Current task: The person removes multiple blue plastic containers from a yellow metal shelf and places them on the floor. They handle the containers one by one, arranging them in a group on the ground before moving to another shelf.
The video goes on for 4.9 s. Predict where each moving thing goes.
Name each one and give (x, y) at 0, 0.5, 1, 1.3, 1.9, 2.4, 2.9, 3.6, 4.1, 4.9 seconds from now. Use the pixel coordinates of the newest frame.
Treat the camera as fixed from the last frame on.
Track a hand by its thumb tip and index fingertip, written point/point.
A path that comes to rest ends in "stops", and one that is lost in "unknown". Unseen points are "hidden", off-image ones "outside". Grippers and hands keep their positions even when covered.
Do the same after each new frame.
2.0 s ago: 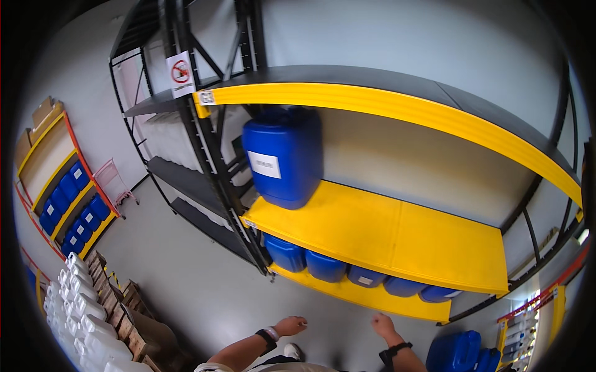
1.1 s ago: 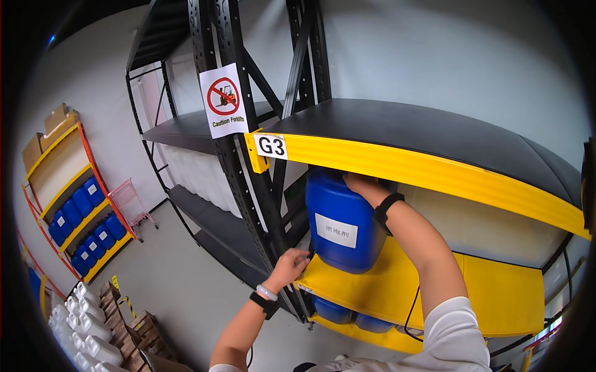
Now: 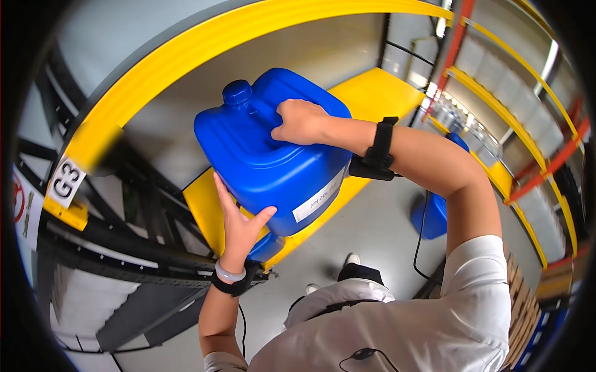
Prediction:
blue jerrycan with white side label: (275, 149) (425, 170) (432, 231) (423, 252) (427, 266) (426, 266) (443, 261) (481, 238) (504, 200) (491, 176)
left hand: (276, 208)/(218, 174) (427, 226)/(403, 175) (431, 229)/(415, 227) (424, 251)/(416, 256) (414, 257)/(404, 259) (405, 239)/(401, 240) (411, 229)/(406, 232) (457, 212)/(446, 221) (467, 202)/(461, 206) (451, 210)/(446, 216)
right hand: (276, 133)/(288, 123) (457, 173)/(459, 168) (447, 235)/(451, 232) (437, 254)/(439, 250) (439, 272)/(440, 267) (434, 265)/(434, 264) (451, 259)/(452, 258) (491, 231)/(491, 233) (514, 199)/(514, 200) (496, 173)/(497, 174)

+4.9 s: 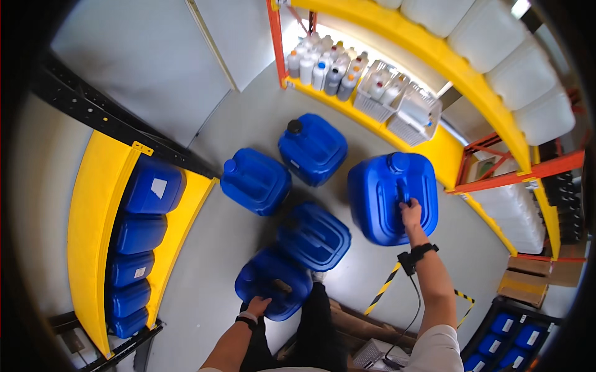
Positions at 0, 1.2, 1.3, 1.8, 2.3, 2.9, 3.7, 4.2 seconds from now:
blue jerrycan with white side label: (393, 198) (370, 195) (370, 195) (370, 195) (370, 195) (370, 195) (370, 195) (374, 201)
blue jerrycan with worn brownish top label: (273, 284) (244, 250) (238, 243) (225, 227) stops
lighter blue jerrycan with black cap: (315, 236) (314, 234) (314, 233) (318, 234) (313, 220) (303, 214) stops
blue jerrycan with black cap: (313, 149) (313, 149) (313, 149) (313, 149) (313, 149) (313, 149) (300, 133) (299, 132)
left hand: (271, 299)/(267, 302) (234, 248)/(239, 254) (227, 241)/(233, 246) (211, 222)/(216, 227) (217, 223)/(216, 228) (234, 240)/(213, 240) (230, 242)/(210, 240) (228, 242)/(209, 240)
right hand: (400, 204)/(406, 200) (327, 234)/(333, 227) (324, 232)/(330, 227) (317, 239)/(326, 240) (310, 219)/(319, 224) (328, 175)/(339, 174) (316, 147)/(323, 151) (386, 217)/(396, 221)

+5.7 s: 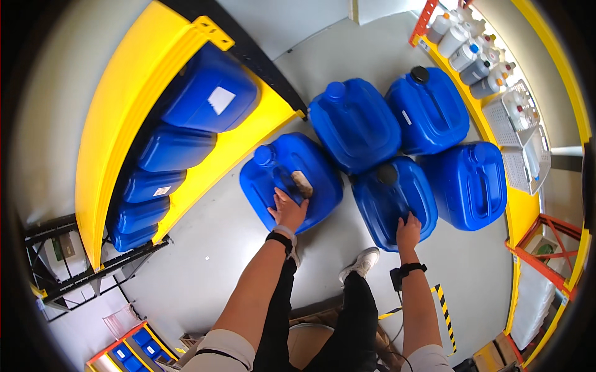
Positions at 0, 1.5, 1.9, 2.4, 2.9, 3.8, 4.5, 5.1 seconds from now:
lighter blue jerrycan with black cap: (394, 203) (385, 212) stops
lighter blue jerrycan with blue cap: (175, 149) (175, 149) (175, 149) (175, 149) (175, 149) hidden (194, 188) (242, 266)
left hand: (308, 201)/(277, 189) (252, 298)/(254, 291) (234, 307)/(236, 301) (203, 308)/(206, 305) (219, 313)/(222, 311) (242, 305)/(248, 304) (199, 288)/(203, 285) (209, 303)/(212, 295)
right hand: (403, 219)/(412, 212) (398, 220)/(397, 209) (342, 221)/(352, 213) (267, 231)/(272, 221) (229, 238)/(231, 226) (185, 126)/(187, 115) (189, 179)/(192, 173) (240, 281)/(248, 280)

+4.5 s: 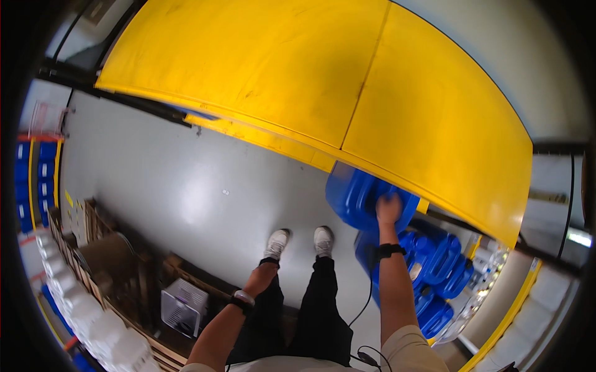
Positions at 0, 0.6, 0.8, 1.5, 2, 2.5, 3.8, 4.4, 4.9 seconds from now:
lighter blue jerrycan with blue cap: (371, 198) (334, 279) (337, 300) (359, 302) (355, 297) (363, 303) stops
blue jerrycan with white top label: (440, 187) (440, 187) (440, 187) (440, 187) (440, 187) (440, 187) (390, 224) (303, 301) (291, 321)
left hand: (277, 270)/(277, 266) (316, 309)/(319, 302) (320, 321)/(324, 315) (334, 320)/(340, 309) (310, 294)/(310, 285) (283, 252)/(282, 244) (378, 236)/(379, 226) (289, 308)/(292, 301) (274, 324)/(281, 314)
right hand: (383, 195)/(388, 194) (335, 295)/(338, 296) (334, 312)/(333, 315) (357, 309)/(353, 311) (355, 309)/(354, 310) (427, 235)/(433, 235) (376, 233)/(383, 236) (287, 299)/(284, 301) (277, 313)/(273, 315)

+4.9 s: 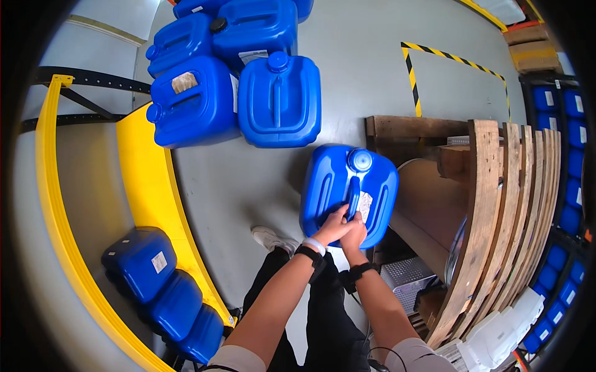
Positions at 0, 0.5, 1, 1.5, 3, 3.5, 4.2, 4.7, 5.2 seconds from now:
blue jerrycan with white top label: (349, 195) (353, 185) (362, 183) (383, 153) outside (350, 1) stops
left hand: (359, 222)/(348, 207) (358, 223)/(349, 206) (286, 267)/(282, 261) (334, 221)/(316, 209) (312, 98)/(310, 110) (308, 89)/(303, 97) (191, 202)/(192, 198) (203, 238)/(204, 235) (235, 304)/(235, 298)
right hand: (343, 218)/(351, 220) (352, 207)/(361, 207) (368, 199)/(377, 200) (388, 181)/(397, 184) outside (358, 7)/(365, 1) (377, 112)/(380, 110) (390, 151)/(390, 144) (407, 222)/(408, 222)

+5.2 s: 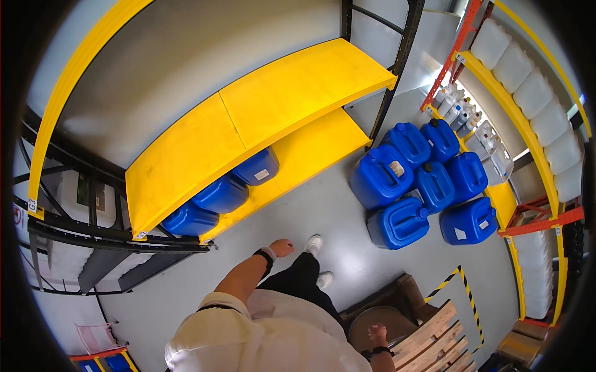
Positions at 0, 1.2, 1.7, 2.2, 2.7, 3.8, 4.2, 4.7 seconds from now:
blue jerrycan with small side label: (256, 167) hidden hidden (265, 182) (318, 243) (377, 281) (378, 279) (373, 278)
left hand: (295, 249)/(291, 247) (225, 229)/(226, 232) (233, 180)/(235, 178) (255, 176)/(258, 178) (322, 242)/(321, 242) (382, 291)/(376, 285) (361, 289)/(358, 286) (294, 275)/(293, 274)
right hand: (371, 325)/(371, 326) (240, 160)/(242, 155) (238, 163)/(241, 159) (255, 184)/(259, 180) (309, 249)/(315, 249) (365, 287)/(366, 290) (365, 292)/(369, 293) (343, 307)/(345, 307)

